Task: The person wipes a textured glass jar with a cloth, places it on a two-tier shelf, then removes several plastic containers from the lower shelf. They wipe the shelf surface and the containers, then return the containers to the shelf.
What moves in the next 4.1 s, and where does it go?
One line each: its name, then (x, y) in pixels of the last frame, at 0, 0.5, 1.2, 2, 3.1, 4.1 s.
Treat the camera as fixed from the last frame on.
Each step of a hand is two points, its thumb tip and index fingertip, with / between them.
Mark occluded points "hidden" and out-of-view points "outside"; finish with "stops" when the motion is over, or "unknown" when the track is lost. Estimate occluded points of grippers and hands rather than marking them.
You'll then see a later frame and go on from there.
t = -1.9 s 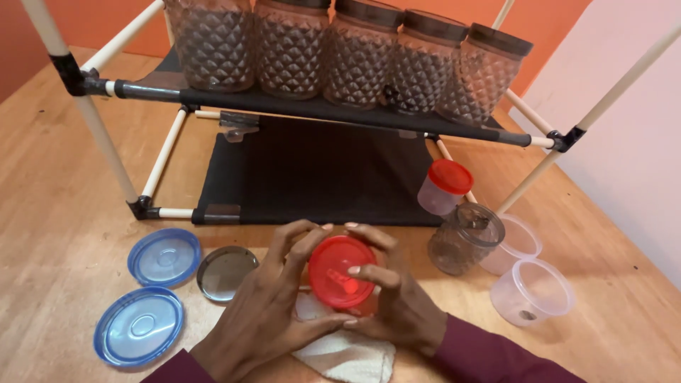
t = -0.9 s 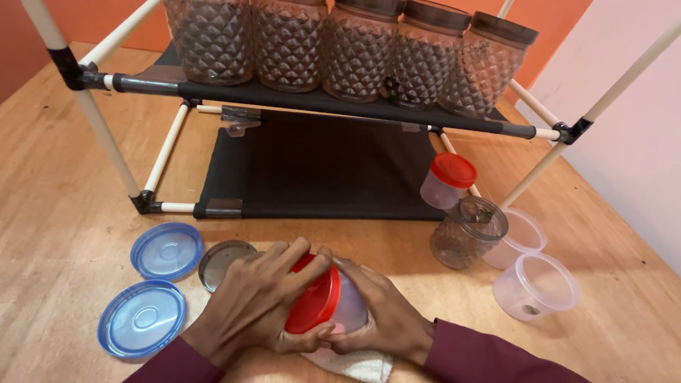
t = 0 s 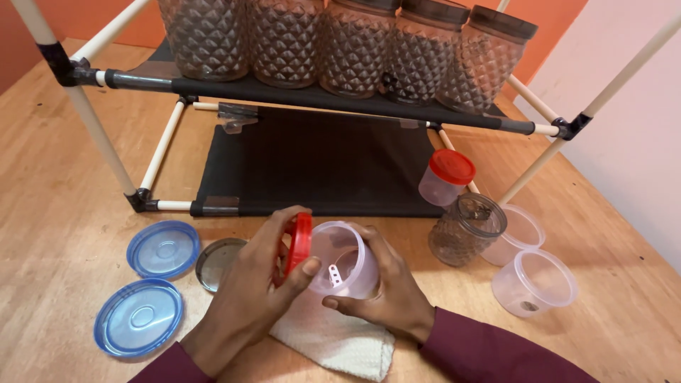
red plastic lid: (299, 248) (285, 237) (220, 329) (226, 338) (223, 346) (223, 346)
clear plastic container with white scoop: (343, 262) (354, 246) (354, 246) (353, 247) (494, 280) (486, 280)
left hand: (318, 261)/(302, 214) (268, 212)/(276, 217) (245, 305)/(253, 292) (249, 314)/(253, 293) (288, 309)/(294, 297) (290, 317)/(294, 303)
right hand: (323, 309)/(339, 229) (337, 287)/(361, 215) (337, 286)/(359, 214) (336, 293)/(359, 216) (482, 312)/(518, 279) (447, 175)/(449, 147)

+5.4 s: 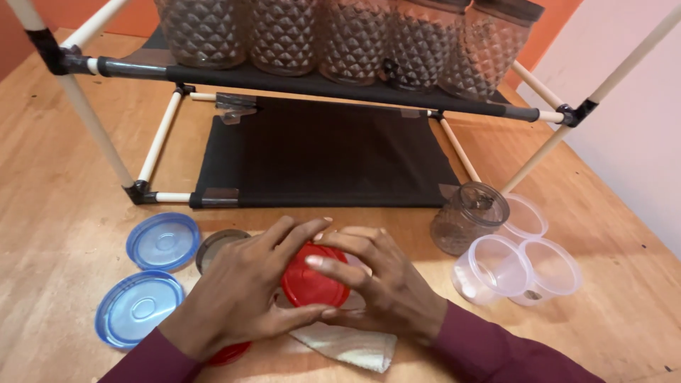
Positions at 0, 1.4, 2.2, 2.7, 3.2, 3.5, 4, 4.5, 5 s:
red plastic lid: (315, 277) (239, 201) (74, 258) (59, 272) stops
small clear plastic container: (352, 283) (345, 243) (339, 245) (355, 248) (410, 228) (421, 242) (433, 246) stops
white cloth: (347, 344) (347, 344) (347, 344) (347, 344) (347, 344) (347, 344) (347, 344) (267, 278) (282, 163)
left hand: (329, 317)/(320, 218) (239, 198)/(241, 166) (83, 224)/(87, 216) (121, 207)/(107, 173) (234, 257)/(240, 237) (240, 261)/(245, 248) (241, 263)/(234, 258) (227, 232)/(226, 217) (191, 186)/(178, 171)
right hand: (316, 321)/(320, 261) (323, 289)/(349, 210) (321, 293)/(344, 215) (343, 299)/(364, 208) (413, 263)/(438, 241) (427, 271)/(447, 256) (418, 291)/(432, 237) (326, 289)/(292, 258) (295, 182)/(281, 160)

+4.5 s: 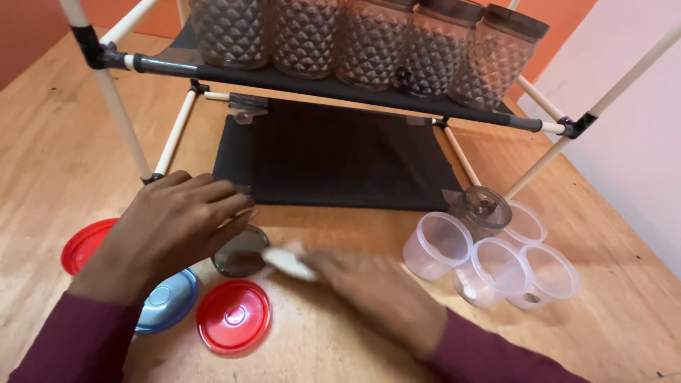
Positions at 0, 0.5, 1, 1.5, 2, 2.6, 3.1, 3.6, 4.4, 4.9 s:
white cloth: (292, 262) (300, 158) (223, 169) (179, 190) (287, 148) (184, 136) (327, 122) (185, 158) (283, 169) (354, 171)
left hand: (246, 221)/(244, 207) (215, 175)/(204, 160) (146, 143)/(92, 89) (131, 147)/(117, 124) (130, 149)/(116, 128) (130, 148)/(117, 127) (130, 147)/(118, 126) (132, 147)/(96, 113) (255, 177)/(266, 169) (366, 188)/(371, 185)
right hand: (338, 281)/(306, 250) (307, 178)/(295, 156) (243, 166)/(229, 140) (200, 213)/(143, 189) (301, 170)/(295, 156) (241, 162)/(184, 124) (331, 141)/(331, 117) (232, 169)/(193, 149) (314, 328)/(288, 309) (338, 349)/(317, 338)

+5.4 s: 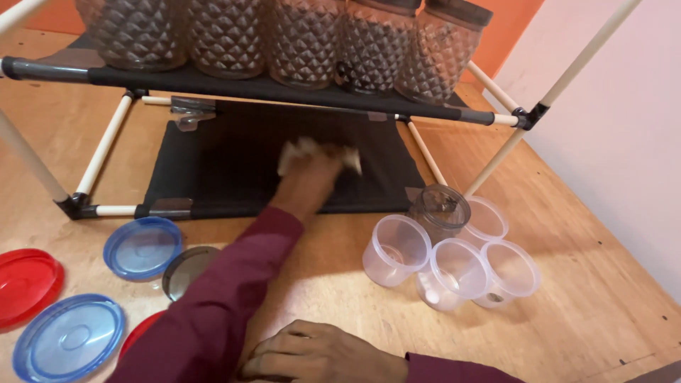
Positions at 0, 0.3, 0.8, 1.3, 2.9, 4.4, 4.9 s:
white cloth: (317, 156) (386, 168) (347, 168) (353, 122) (421, 175) (350, 120) (415, 149)
left hand: (328, 168)/(343, 158) (376, 166)/(378, 156) (361, 186)/(378, 183) (368, 140)/(379, 123) (410, 175)/(422, 166) (363, 139)/(372, 123) (405, 142)/(412, 135)
right hand: outside/(257, 379) outside/(269, 374) outside/(270, 372) (295, 373)/(278, 362) (304, 371)/(290, 364) unknown

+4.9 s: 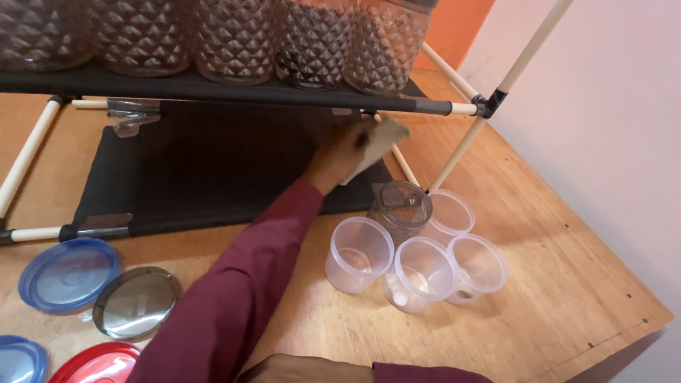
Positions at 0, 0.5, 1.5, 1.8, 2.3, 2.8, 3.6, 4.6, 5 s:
white cloth: (375, 144) (318, 154) (173, 255) (105, 207) (86, 227) (100, 240) (82, 151) (116, 132) (15, 210)
left hand: (363, 137)/(370, 129) (328, 176)/(343, 170) (150, 240)/(175, 215) outside outside outside outside outside outside

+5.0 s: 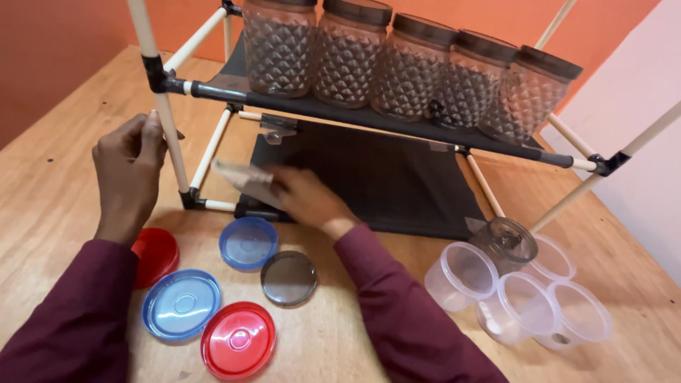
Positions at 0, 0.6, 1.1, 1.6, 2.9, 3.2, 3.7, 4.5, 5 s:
small clear plastic container: (461, 277) (461, 277) (461, 277) (448, 276) (360, 241) stops
white cloth: (250, 181) (334, 265) (357, 335) (366, 337) stops
small blue plastic lid: (249, 244) (249, 244) (249, 244) hidden (270, 252) (264, 255) (303, 260) (372, 269) (417, 228)
left hand: (155, 113)/(175, 138) (148, 112)/(159, 135) (269, 188)/(263, 186) (293, 270)/(288, 251) (280, 266)/(288, 250) (274, 252)/(280, 244) (276, 250)/(268, 244) (350, 261)/(353, 266) (362, 276)/(338, 198)
right hand: (282, 185)/(268, 162) (345, 285)/(335, 254) (364, 309)/(357, 290) (434, 272)/(444, 247) (377, 257)/(399, 215) (378, 257)/(398, 218) (377, 258)/(396, 220) (351, 312)/(396, 249) (402, 259)/(428, 199)

